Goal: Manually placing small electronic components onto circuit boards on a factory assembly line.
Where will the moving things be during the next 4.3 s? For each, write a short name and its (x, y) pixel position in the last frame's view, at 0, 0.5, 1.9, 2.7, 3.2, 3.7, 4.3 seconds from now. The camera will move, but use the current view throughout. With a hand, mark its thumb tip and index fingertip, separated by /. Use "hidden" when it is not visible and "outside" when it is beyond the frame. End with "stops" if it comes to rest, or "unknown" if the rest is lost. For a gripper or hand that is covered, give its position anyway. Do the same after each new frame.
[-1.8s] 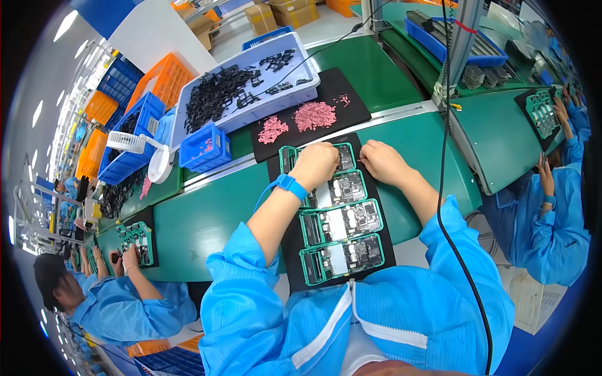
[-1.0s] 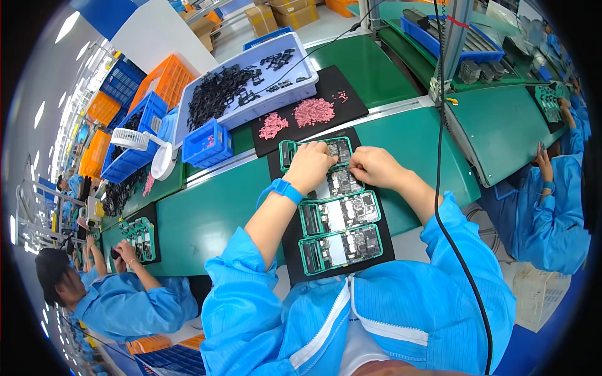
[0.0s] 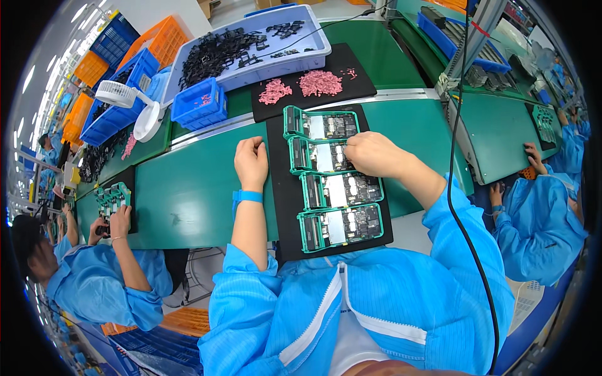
right hand: (355, 157)/(355, 157) (370, 166)/(351, 161) (341, 157)/(341, 155) (373, 163)/(355, 158) (375, 158)/(360, 158) (359, 155)/(359, 156) (360, 158)/(362, 158)

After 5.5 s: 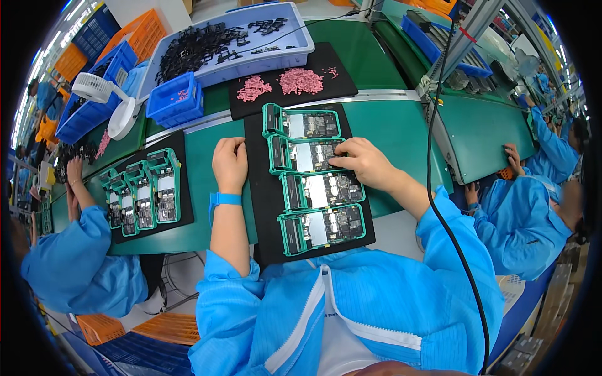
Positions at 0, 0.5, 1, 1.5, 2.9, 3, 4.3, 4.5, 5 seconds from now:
black tray with four green circuit-board housings: (311, 179) (312, 179) (317, 176) (426, 150) (494, 132) stops
black tray with four green circuit-board housings: (142, 193) (142, 193) (142, 193) (142, 193) (155, 192) (156, 190) (287, 184) stops
left hand: (241, 143)/(242, 141) (242, 144)/(242, 141) (238, 141)/(239, 138) (236, 145)/(236, 141) (118, 179)/(111, 189) (118, 179)/(111, 187) (290, 269)/(289, 256) (297, 276)/(300, 258) (203, 252)/(205, 239)
right hand: (351, 167)/(335, 163) (337, 113)/(348, 116) (351, 118)/(355, 114) (473, 155)/(478, 156) (362, 172)/(360, 160) (356, 174)/(353, 162) (301, 90)/(292, 99) (291, 94)/(291, 93) (267, 91)/(266, 88)

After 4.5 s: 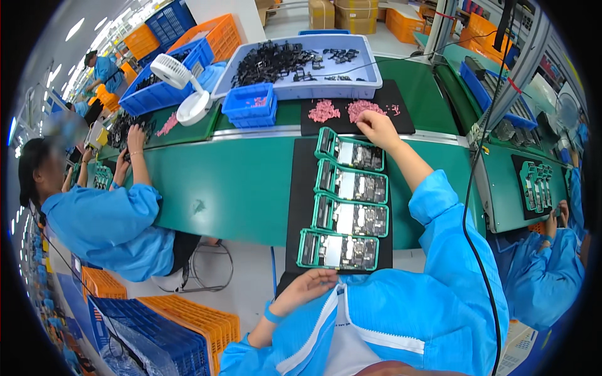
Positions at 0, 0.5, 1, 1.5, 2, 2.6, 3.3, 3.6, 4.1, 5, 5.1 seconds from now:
left hand: (328, 289)/(336, 274) (263, 236)/(268, 226) (336, 118)/(336, 116) (338, 120)/(337, 120) (359, 145)/(357, 143) (362, 163)/(360, 161) (362, 167)/(361, 163) (358, 164)/(366, 163) (362, 168)/(365, 164) (358, 160)/(364, 160) (357, 144)/(360, 144)
right hand: (359, 124)/(359, 123) (337, 117)/(337, 114) (349, 131)/(352, 126) (369, 131)/(371, 130) (390, 172)/(392, 173) (388, 183)/(391, 182) (376, 191)/(377, 190) (374, 195)/(374, 194) (374, 194)/(376, 194) (397, 158)/(392, 153) (395, 144)/(393, 141)

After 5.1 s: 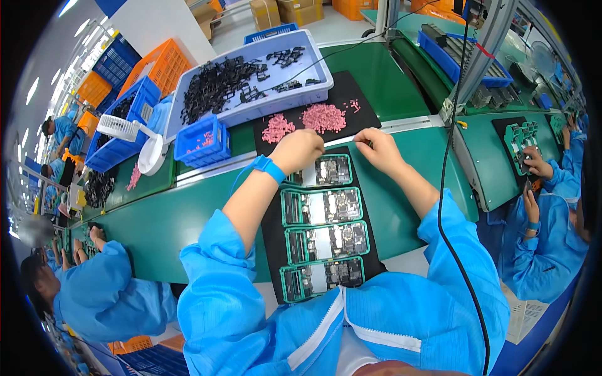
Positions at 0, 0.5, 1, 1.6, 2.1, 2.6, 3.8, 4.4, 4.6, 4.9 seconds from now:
black tray with four green circuit-board housings: (320, 226) (320, 226) (320, 226) (320, 226) (320, 226) (320, 226) (320, 226) (325, 223) (326, 219) (372, 204)
left hand: (318, 155)/(321, 153) (316, 131)/(315, 131) (322, 137)/(320, 136) (323, 145)/(322, 145) (323, 159)/(324, 157) (325, 164)/(325, 164) (252, 181)/(251, 180) (253, 181)/(253, 180) (247, 180)/(247, 179) (223, 181)/(224, 180)
right hand: (359, 145)/(357, 142) (338, 132)/(340, 130) (350, 138)/(352, 137) (354, 172)/(356, 169) (353, 171)/(354, 169) (356, 166)/(357, 164) (355, 194)/(351, 191) (340, 156)/(342, 153) (363, 158)/(364, 151) (446, 180)/(455, 174)

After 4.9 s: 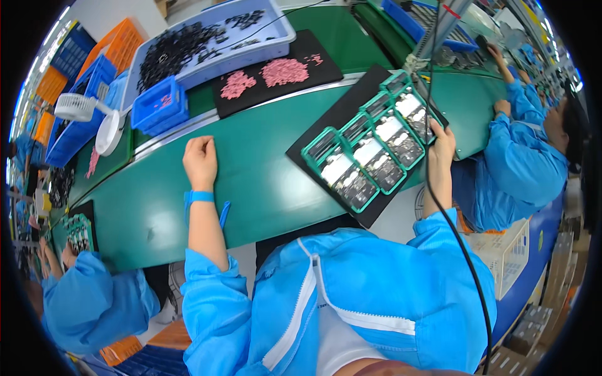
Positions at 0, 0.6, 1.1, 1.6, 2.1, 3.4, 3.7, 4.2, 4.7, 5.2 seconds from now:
black tray with four green circuit-board housings: (370, 146) (419, 139) stops
left hand: (210, 140)/(210, 139) (191, 150)/(191, 149) (258, 93)/(256, 92) (266, 93)/(264, 93) (269, 150)/(268, 151) (280, 147)/(278, 148) stops
right hand: (433, 118)/(438, 115) (468, 145)/(478, 153) (387, 153)/(392, 146) (292, 95)/(294, 93) (281, 85)/(287, 86) (301, 124)/(302, 123) stops

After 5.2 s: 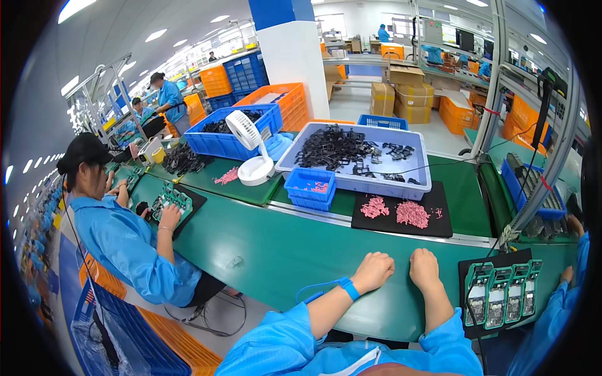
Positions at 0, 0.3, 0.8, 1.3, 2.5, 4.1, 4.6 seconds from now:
black tray with four green circuit-board housings: (173, 206) (173, 206) (173, 206) (173, 206) (173, 206) (308, 287) (381, 290)
left hand: (390, 271)/(389, 270) (391, 272)/(388, 271) (388, 272)/(387, 272) (388, 272)/(387, 272) (323, 353)/(319, 352) (249, 310)/(250, 311) (353, 362)/(354, 362)
right hand: (413, 259)/(414, 259) (412, 260)/(414, 260) (410, 260)/(411, 260) (410, 260)/(411, 260) (412, 260)/(412, 259) (377, 256)/(377, 258) (411, 244)/(412, 242)

